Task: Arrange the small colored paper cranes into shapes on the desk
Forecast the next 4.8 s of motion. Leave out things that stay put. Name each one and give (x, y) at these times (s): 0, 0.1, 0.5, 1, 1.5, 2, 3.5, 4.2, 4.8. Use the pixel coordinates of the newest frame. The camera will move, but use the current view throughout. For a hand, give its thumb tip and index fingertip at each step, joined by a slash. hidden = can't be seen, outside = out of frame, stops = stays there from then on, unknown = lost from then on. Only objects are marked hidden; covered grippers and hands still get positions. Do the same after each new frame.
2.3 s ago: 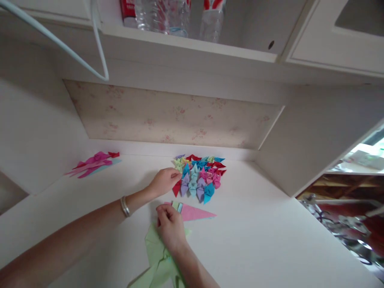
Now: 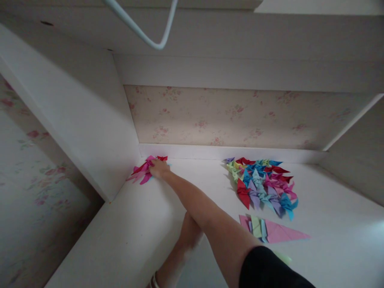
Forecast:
magenta paper crane: (151, 161) (150, 161) (178, 178) (253, 240) (245, 231) (245, 240) (247, 242) (270, 228) (327, 220)
right hand: (149, 166)/(149, 162) (151, 163)/(149, 160) (184, 172)/(180, 169) (250, 222)/(244, 219) (264, 218)/(251, 210) (248, 233)/(237, 227) (247, 239)/(242, 246) (276, 227)/(262, 223) (331, 216)/(318, 214)

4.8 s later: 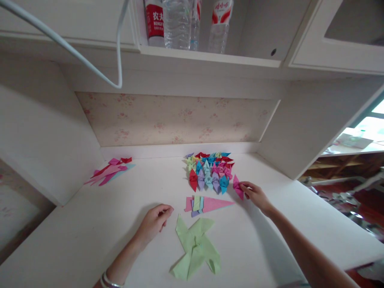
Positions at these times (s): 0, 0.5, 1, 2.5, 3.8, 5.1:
pink folded paper triangle: (104, 173) (104, 173) (104, 173) hidden (195, 190) (197, 215)
right hand: (240, 185)/(238, 186) (235, 184)/(233, 183) (247, 185)/(246, 183) (207, 204)/(206, 209) (201, 206)/(199, 213) (204, 210)/(204, 224)

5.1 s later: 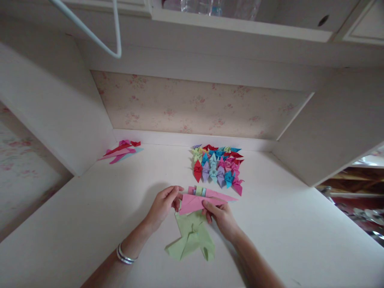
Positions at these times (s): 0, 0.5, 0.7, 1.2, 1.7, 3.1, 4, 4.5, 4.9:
pink folded paper triangle: (197, 204) (193, 190) (209, 188) (230, 198) (228, 199) (211, 196) stops
pink folded paper triangle: (120, 152) (120, 152) (120, 152) (120, 152) (120, 152) (120, 152) (123, 154) (151, 169) (162, 194)
left hand: (181, 189)/(185, 192) (185, 191)/(184, 192) (199, 186)/(197, 186) (216, 192)/(216, 191) (213, 189)/(211, 190) (155, 197)/(147, 199) (158, 195)/(154, 200) (158, 189)/(149, 194) (154, 186)/(160, 187)
right hand: (204, 201)/(203, 214) (202, 207)/(199, 210) (200, 211)/(198, 214) (198, 224)/(193, 226) (199, 221)/(196, 224) (131, 165)/(132, 165) (135, 159)/(134, 159) (160, 159)/(155, 157) (169, 180)/(162, 176)

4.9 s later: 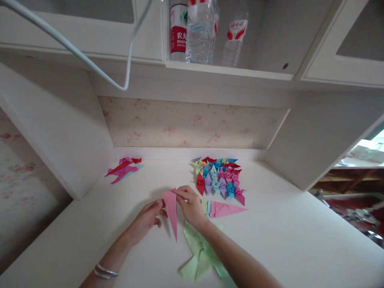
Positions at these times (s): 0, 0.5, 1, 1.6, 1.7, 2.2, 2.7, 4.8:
pink folded paper triangle: (171, 210) (167, 216) (209, 196) (231, 209) stops
red folded paper triangle: (120, 167) (120, 167) (120, 167) (120, 167) (120, 167) (120, 167) (120, 167) (121, 176)
left hand: (163, 202)/(169, 203) (163, 206)/(161, 209) (163, 206)/(161, 212) (165, 209)/(163, 215) (165, 210)/(164, 215) (167, 214)/(168, 219) (167, 213)/(168, 218) (123, 164)/(124, 166)
right hand: (178, 195)/(171, 191) (180, 219)/(171, 205) (210, 195)/(212, 192) (232, 205)/(244, 210) (231, 206)/(241, 210) (232, 210)/(234, 212) (235, 208)/(237, 212) (228, 212)/(233, 222)

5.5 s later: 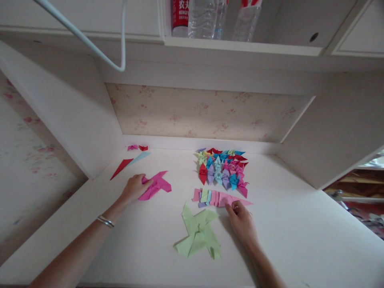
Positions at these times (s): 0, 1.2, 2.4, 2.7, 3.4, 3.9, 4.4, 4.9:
magenta paper pinwheel: (156, 185) (163, 181) (170, 183) (206, 217) (218, 232) (217, 229) (210, 233) (210, 233)
left hand: (153, 181)/(149, 179) (157, 183)/(158, 181) (166, 187)/(165, 184) (198, 215)/(192, 207) (213, 233)/(213, 226) (212, 233)/(213, 234) (164, 186)/(164, 192) unknown
right hand: (227, 203)/(231, 212) (225, 203)/(230, 213) (225, 203)/(230, 211) (228, 203)/(233, 212) (234, 204)/(238, 213) (232, 205)/(236, 214) (228, 205)/(232, 214) (146, 187)/(146, 188)

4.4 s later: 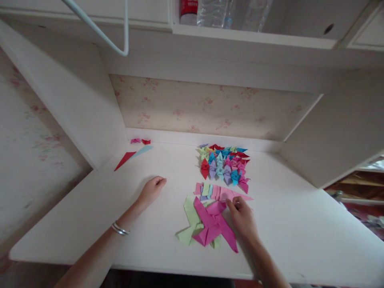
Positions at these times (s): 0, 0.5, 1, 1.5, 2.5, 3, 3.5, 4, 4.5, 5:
red folded paper triangle: (125, 158) (125, 158) (127, 156) (114, 168) (157, 171) (182, 191) (177, 190) (176, 190) (167, 184) (169, 183)
right hand: (229, 199)/(233, 207) (150, 179)/(150, 179) (112, 176)/(112, 175) (121, 178)/(120, 176) (164, 180)/(158, 174) (183, 196)/(183, 189) (177, 187)/(174, 182) (173, 185)/(179, 183) (170, 184)/(167, 178) (169, 185)/(171, 180)

